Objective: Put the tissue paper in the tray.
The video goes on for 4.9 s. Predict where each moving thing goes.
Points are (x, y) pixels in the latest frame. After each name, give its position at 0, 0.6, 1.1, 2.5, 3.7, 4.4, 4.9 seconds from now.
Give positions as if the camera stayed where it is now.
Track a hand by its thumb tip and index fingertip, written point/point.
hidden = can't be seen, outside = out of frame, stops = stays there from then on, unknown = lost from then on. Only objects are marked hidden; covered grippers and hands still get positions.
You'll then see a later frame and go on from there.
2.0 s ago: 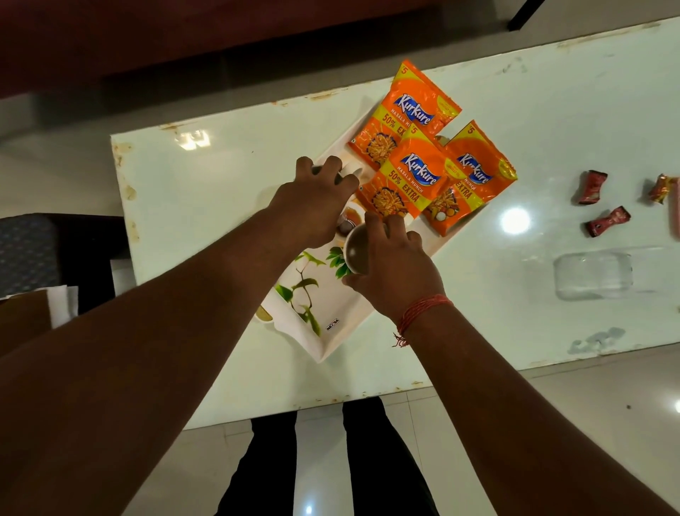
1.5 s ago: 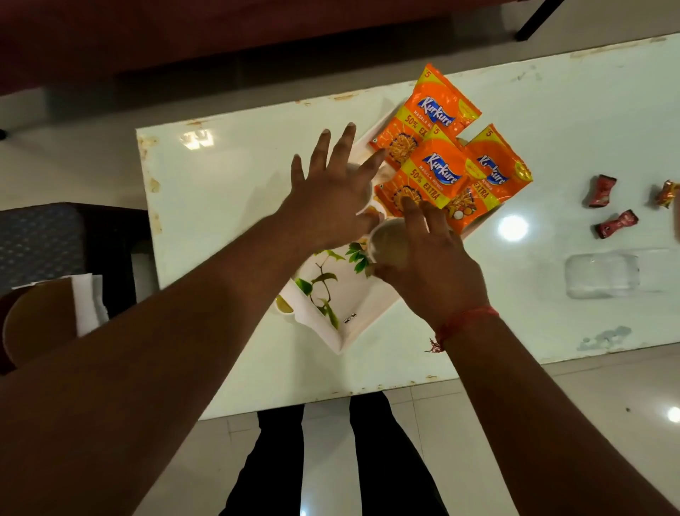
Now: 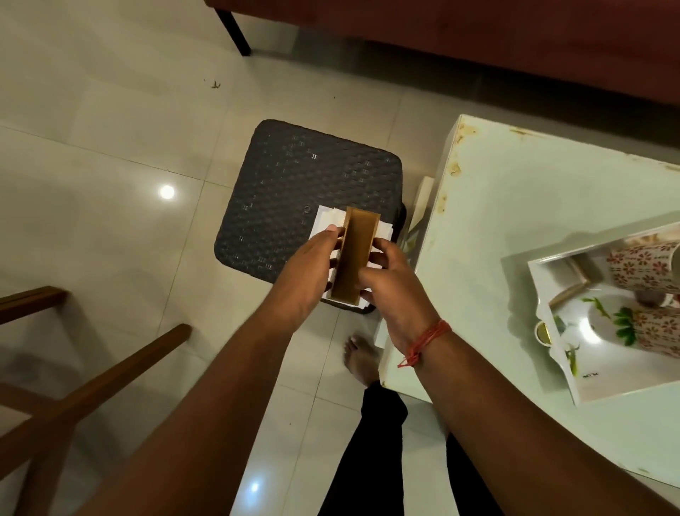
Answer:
wooden napkin holder: (354, 256) (590, 319) (614, 321) (607, 314) stops
white tissue paper stack: (327, 223) (327, 223) (327, 223) (345, 254) (543, 354) (587, 347) (585, 324)
left hand: (332, 225)/(346, 223) (586, 300)/(629, 306) (624, 317)/(641, 326) (329, 271)/(329, 260) (542, 342)/(547, 336) (617, 355)/(624, 341) (603, 339)/(627, 333)
right hand: (353, 273)/(367, 237) (595, 350)/(606, 321) (629, 364)/(609, 326) (369, 261)/(380, 269) (600, 365)/(581, 336) (651, 373)/(648, 326) (625, 361)/(624, 308)

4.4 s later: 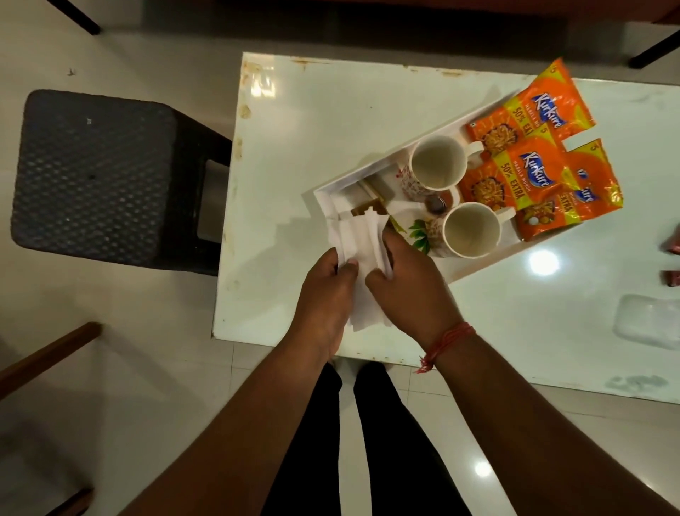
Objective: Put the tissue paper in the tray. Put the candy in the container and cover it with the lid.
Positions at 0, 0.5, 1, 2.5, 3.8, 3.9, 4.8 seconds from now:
wooden napkin holder: (376, 214) (376, 214) (381, 224) (387, 242) stops
white tissue paper stack: (361, 261) (346, 238) (348, 232) (387, 249) stops
left hand: (351, 259)/(363, 245) (332, 245)/(354, 236) (345, 222)/(337, 210) (366, 209)/(380, 194) (358, 224)/(326, 225) (358, 228)/(328, 227) (320, 230)/(328, 239)
right hand: (370, 269)/(371, 226) (334, 261)/(335, 211) (377, 245)/(391, 230) (405, 280)/(401, 280) (604, 161)/(628, 139) (615, 140)/(634, 127) (654, 79)/(581, 133)

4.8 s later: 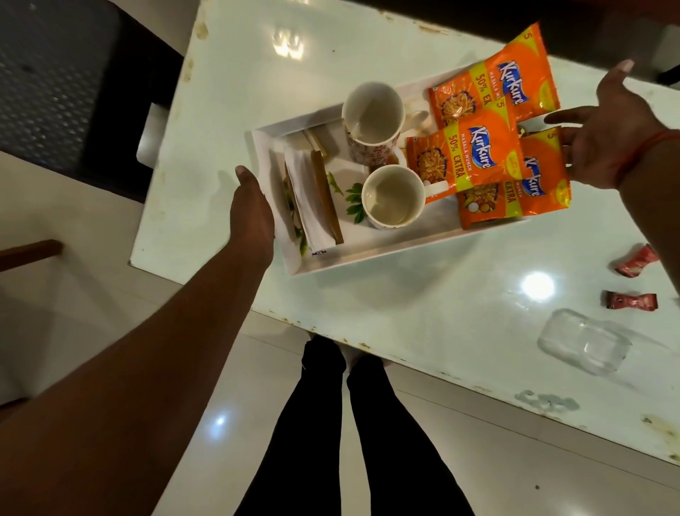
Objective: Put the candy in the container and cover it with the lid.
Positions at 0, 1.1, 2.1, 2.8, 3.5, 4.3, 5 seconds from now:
white floral mug: (374, 120) (445, 121) stops
white floral mug: (393, 197) (419, 200) (413, 202) stops
wooden napkin holder: (321, 200) (354, 162) (361, 157) stops
white tissue paper stack: (309, 202) (345, 157) (348, 166) stops
white serving tray: (391, 170) (429, 177) stops
red wrapped candy: (637, 261) hidden hidden hidden outside outside outside
red wrapped candy: (631, 301) (631, 301) hidden hidden (636, 303) (676, 336) (643, 354)
left hand: (238, 167)/(259, 185) (285, 79)/(316, 120) (355, 104)/(340, 75) (612, 231)/(608, 156) (664, 282)/(654, 250) (674, 329)/(670, 311) (631, 343)/(623, 314)
right hand: (626, 57)/(546, 118) outside/(578, 205) (632, 159)/(662, 168) (621, 248)/(678, 206) (675, 318)/(672, 293) outside outside

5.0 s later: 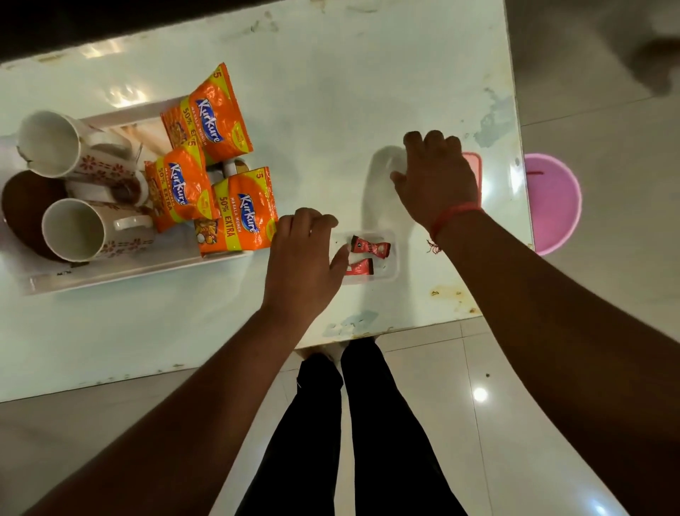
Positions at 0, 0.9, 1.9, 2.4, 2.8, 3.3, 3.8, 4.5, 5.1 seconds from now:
pink container lid: (471, 172) (471, 172) (348, 233) (363, 258) (362, 255) (359, 257) (366, 257) (324, 149) (320, 153)
clear plastic container: (368, 259) (368, 259) (368, 259) (368, 259) (362, 264) (359, 265) (366, 263) (324, 157) (320, 161)
left hand: (345, 247)/(330, 225) (341, 227)/(320, 192) (322, 215)/(319, 192) (329, 251)/(322, 239) (330, 244)/(323, 234) (335, 249)/(334, 223) (330, 263)/(349, 237) (322, 197)/(309, 170) (319, 197)/(302, 170)
right hand: (400, 172)/(415, 144) (374, 230)/(382, 198) (363, 236)/(342, 229) (398, 248)/(397, 232) (396, 252)/(400, 230) (387, 257)/(387, 221) (383, 281)/(394, 279) (355, 169)/(348, 138) (346, 171)/(352, 133)

